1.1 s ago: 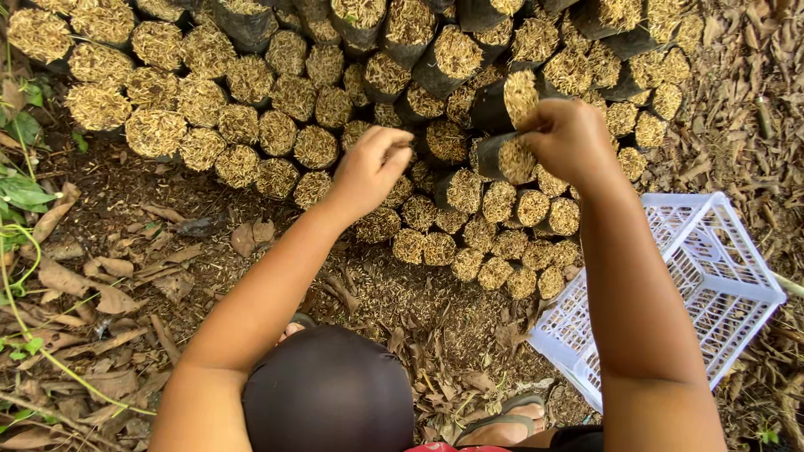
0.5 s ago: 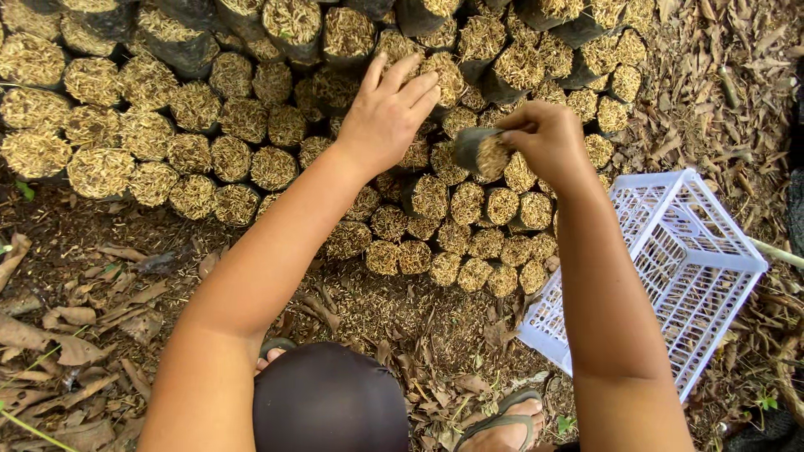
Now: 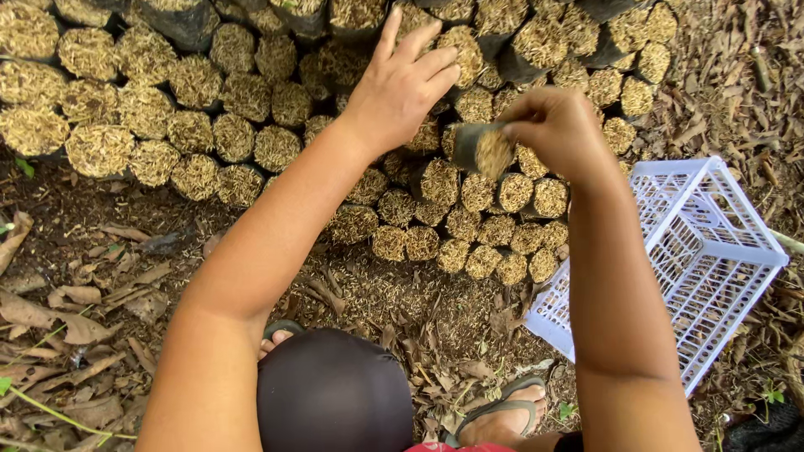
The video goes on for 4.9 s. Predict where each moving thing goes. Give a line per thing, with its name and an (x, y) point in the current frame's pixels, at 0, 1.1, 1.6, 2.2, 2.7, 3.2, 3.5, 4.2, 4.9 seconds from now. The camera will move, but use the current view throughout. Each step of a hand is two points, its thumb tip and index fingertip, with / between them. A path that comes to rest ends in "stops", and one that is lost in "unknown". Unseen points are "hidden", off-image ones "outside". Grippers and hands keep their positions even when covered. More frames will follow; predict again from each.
black polybag filled with rice husks: (459, 58) (549, 110) stops
black polybag filled with rice husks: (482, 149) (443, 151) stops
lavender plastic crate: (672, 270) (672, 270) (585, 281) (636, 311) (675, 262) (671, 251) (674, 255) (726, 189) (726, 189)
left hand: (427, 76)/(456, 65) (376, 197)/(375, 166) (565, 322)/(573, 277) (622, 326)/(670, 291) (666, 228)/(697, 200) (664, 217)/(687, 186) (654, 214)/(672, 199) (600, 348)/(610, 331) outside/(571, 420)
right hand: (507, 129)/(503, 124) (523, 247)/(522, 227) (633, 367)/(642, 372) (633, 373)/(622, 366) (596, 327)/(627, 310) (605, 343)/(622, 328) (574, 301)/(594, 286) (571, 338)/(564, 328) (479, 120)/(464, 103)

